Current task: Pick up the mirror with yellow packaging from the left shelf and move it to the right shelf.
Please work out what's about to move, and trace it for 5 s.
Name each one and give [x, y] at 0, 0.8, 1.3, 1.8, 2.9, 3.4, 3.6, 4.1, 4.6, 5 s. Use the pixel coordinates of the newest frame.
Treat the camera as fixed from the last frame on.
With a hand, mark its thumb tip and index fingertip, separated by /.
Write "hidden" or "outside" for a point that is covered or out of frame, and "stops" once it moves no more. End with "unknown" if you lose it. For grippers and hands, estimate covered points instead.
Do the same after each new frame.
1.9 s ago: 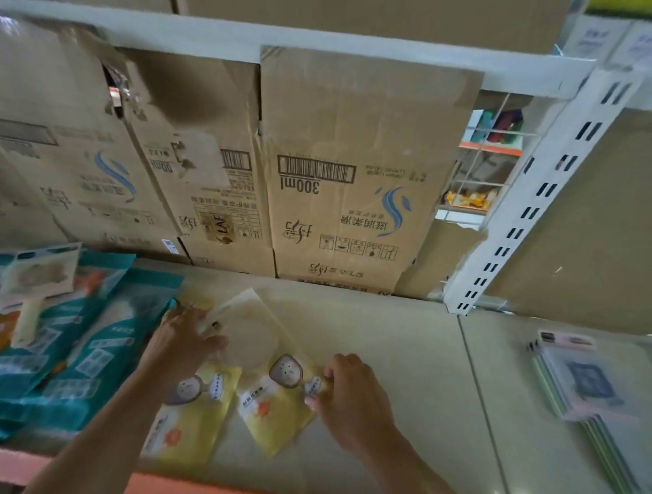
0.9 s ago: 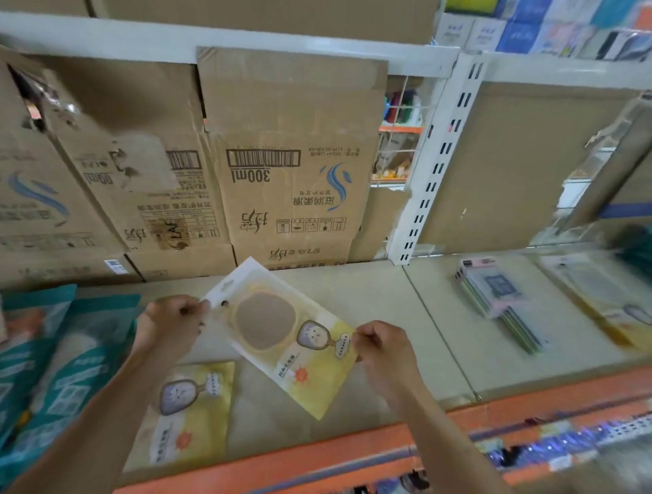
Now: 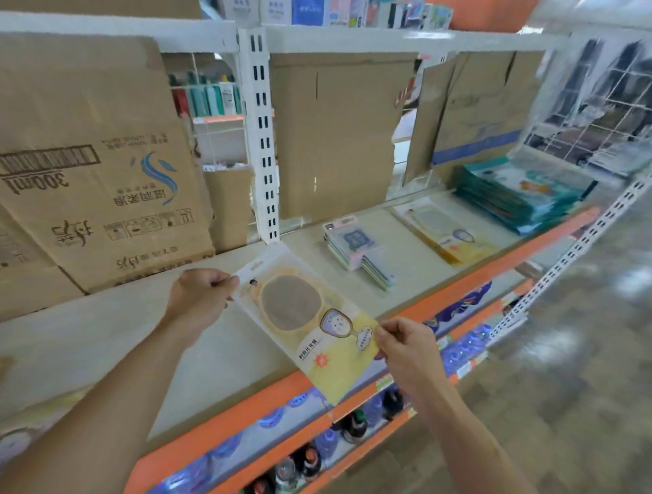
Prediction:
mirror in yellow packaging: [307, 321] [426, 298] [447, 259] [449, 240] [440, 238] [429, 229] stops
left hand: [236, 276]/[239, 286] [366, 248]/[366, 257] [397, 213]/[395, 222] [405, 206]/[403, 209] [395, 200]/[393, 205] [393, 193]/[390, 202] [387, 201]/[380, 203] [349, 242]/[327, 248] [284, 357]/[243, 361] [214, 482]/[151, 474]
right hand: [377, 327]/[370, 337] [495, 316]/[489, 321] [504, 271]/[501, 277] [498, 247]/[497, 250] [487, 234]/[484, 245] [480, 216]/[474, 213] [458, 215]/[453, 212] [407, 226]/[396, 220] [347, 293]/[334, 270] [298, 355]/[285, 327]

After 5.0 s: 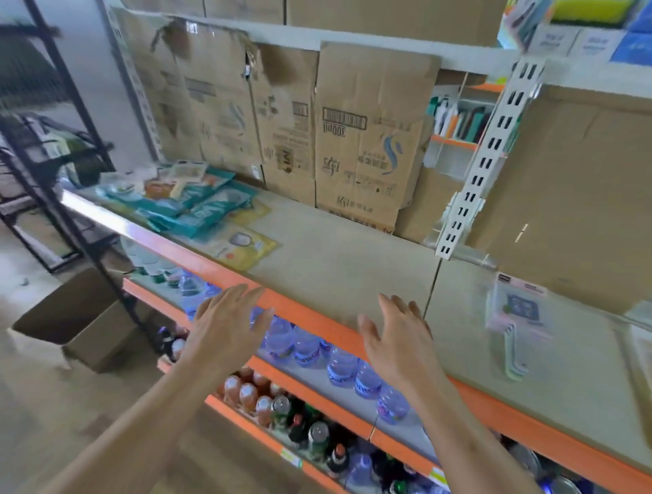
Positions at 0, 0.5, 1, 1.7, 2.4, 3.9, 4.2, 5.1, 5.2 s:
mirror in yellow packaging: [233, 244] [233, 244] [233, 244] [236, 246] [285, 254] [289, 254] [290, 263] [394, 319] [413, 331]
left hand: [270, 309]/[260, 289] [205, 295]/[198, 282] [194, 236]/[185, 233] [197, 229]/[193, 220] [251, 233]/[242, 229] [262, 237]/[249, 237] [271, 244]/[257, 244] [374, 261]/[369, 261] [393, 269]/[387, 268]
right hand: [366, 312]/[379, 296] [293, 284]/[309, 275] [270, 238]/[284, 235] [279, 239]/[279, 240] [338, 261]/[337, 259] [343, 263]/[332, 263] [342, 278]/[328, 277] [448, 378]/[435, 378] [470, 396]/[457, 396]

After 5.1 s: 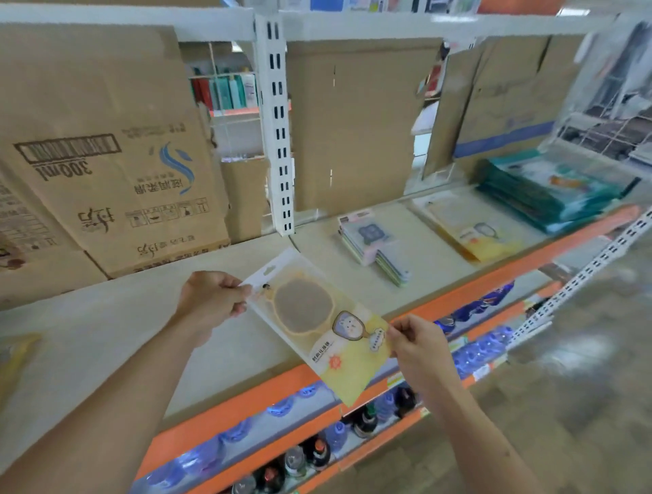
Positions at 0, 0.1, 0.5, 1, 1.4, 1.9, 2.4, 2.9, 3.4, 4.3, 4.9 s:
mirror in yellow packaging: [319, 324] [340, 319] [417, 300] [460, 267] [466, 236] [468, 227] [463, 228] [463, 230] [472, 223] [472, 223] hidden
left hand: [250, 289]/[244, 292] [274, 282]/[266, 285] [351, 259]/[343, 261] [404, 226]/[399, 226] [414, 202]/[409, 200] [417, 203]/[414, 202] [414, 201]/[411, 201] [407, 199]/[406, 203] [418, 206]/[423, 217] [348, 289]/[314, 297] [257, 454]/[222, 461]
right hand: [390, 329]/[384, 337] [410, 325]/[406, 335] [484, 312]/[483, 324] [520, 288]/[518, 295] [521, 252]/[518, 259] [521, 230]/[518, 233] [512, 229]/[513, 232] [513, 231]/[511, 242] [505, 215]/[496, 211] [413, 244]/[402, 238] [334, 344]/[320, 324]

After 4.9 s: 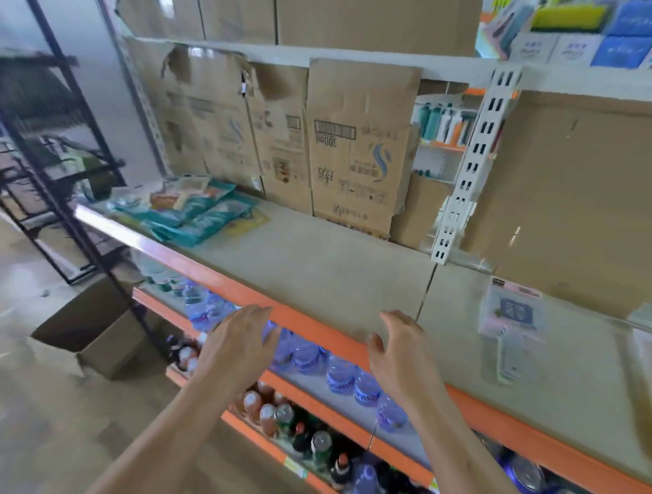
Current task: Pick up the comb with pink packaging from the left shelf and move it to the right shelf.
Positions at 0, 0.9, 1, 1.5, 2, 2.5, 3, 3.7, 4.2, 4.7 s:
paddle comb in pink packaging: [192, 186] [192, 186] [192, 186] [192, 186] [192, 186] [192, 186] [192, 185] [191, 192] [211, 189] [247, 213]
left hand: [274, 328]/[266, 325] [183, 279]/[179, 273] [185, 266]/[180, 257] [188, 229]/[182, 219] [176, 198]/[173, 190] [161, 174]/[163, 172] [182, 174]/[185, 175] [190, 179]/[188, 182] [210, 173]/[212, 176] [255, 192]/[257, 194]
right hand: [375, 338]/[381, 319] [269, 274]/[281, 259] [266, 263]/[278, 249] [262, 231]/[275, 223] [254, 217]/[264, 212] [211, 193]/[221, 191] [170, 195]/[192, 198] [184, 200]/[196, 202] [196, 203]/[206, 217] [224, 239]/[235, 257]

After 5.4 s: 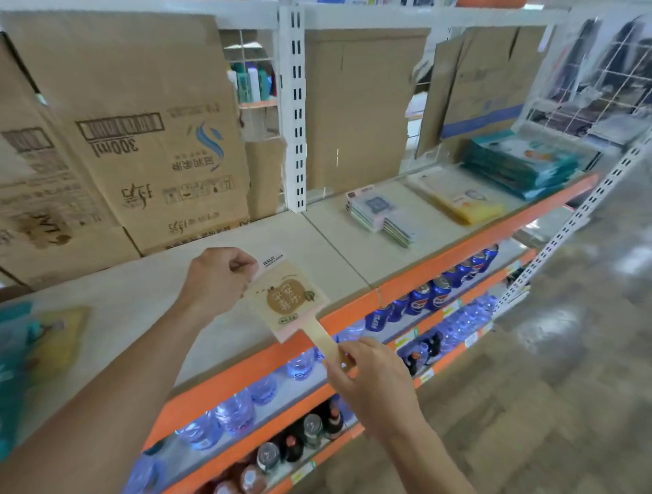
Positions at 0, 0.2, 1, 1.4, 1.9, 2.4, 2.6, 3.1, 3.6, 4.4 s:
paddle comb in pink packaging: [288, 300] [315, 291] [359, 229] [367, 211] [379, 196] [379, 199] [379, 198] [382, 193] [382, 193] hidden
left hand: [251, 268]/[257, 270] [277, 259]/[283, 260] [330, 216]/[330, 217] [339, 200]/[340, 200] [350, 187]/[351, 187] [347, 195]/[347, 194] [347, 195]/[347, 194] [342, 182]/[344, 189] [295, 213]/[279, 207] [83, 414]/[48, 428]
right hand: [326, 352]/[343, 373] [352, 341]/[366, 360] [387, 271]/[391, 277] [392, 248]/[394, 250] [403, 227]/[406, 233] [405, 226]/[410, 229] [405, 227]/[410, 230] [402, 206]/[403, 201] [348, 191]/[341, 193] [191, 324]/[193, 304]

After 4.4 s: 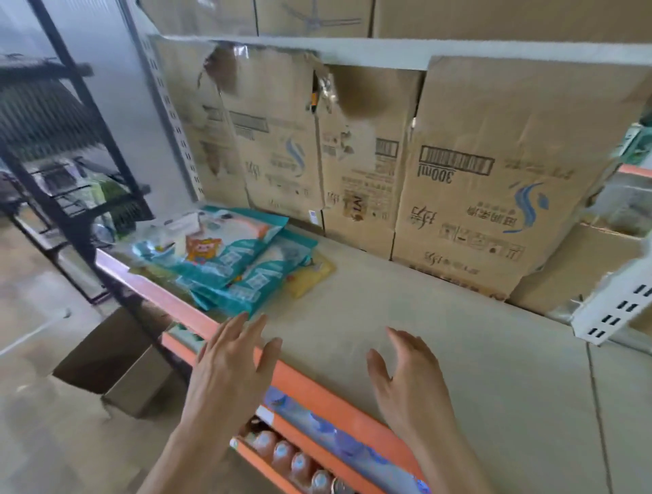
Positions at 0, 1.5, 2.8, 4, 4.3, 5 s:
paddle comb in pink packaging: [180, 228] [180, 228] [177, 228] [290, 280] [348, 319] [464, 396]
left hand: [276, 340]/[265, 326] [150, 234]/[149, 230] [167, 212]/[163, 215] [287, 244]/[281, 247] [341, 274]/[341, 277] [441, 334]/[443, 341]
right hand: [371, 350]/[388, 333] [210, 239]/[224, 230] [162, 245]/[179, 248] [258, 334]/[259, 344] [321, 387]/[323, 398] outside

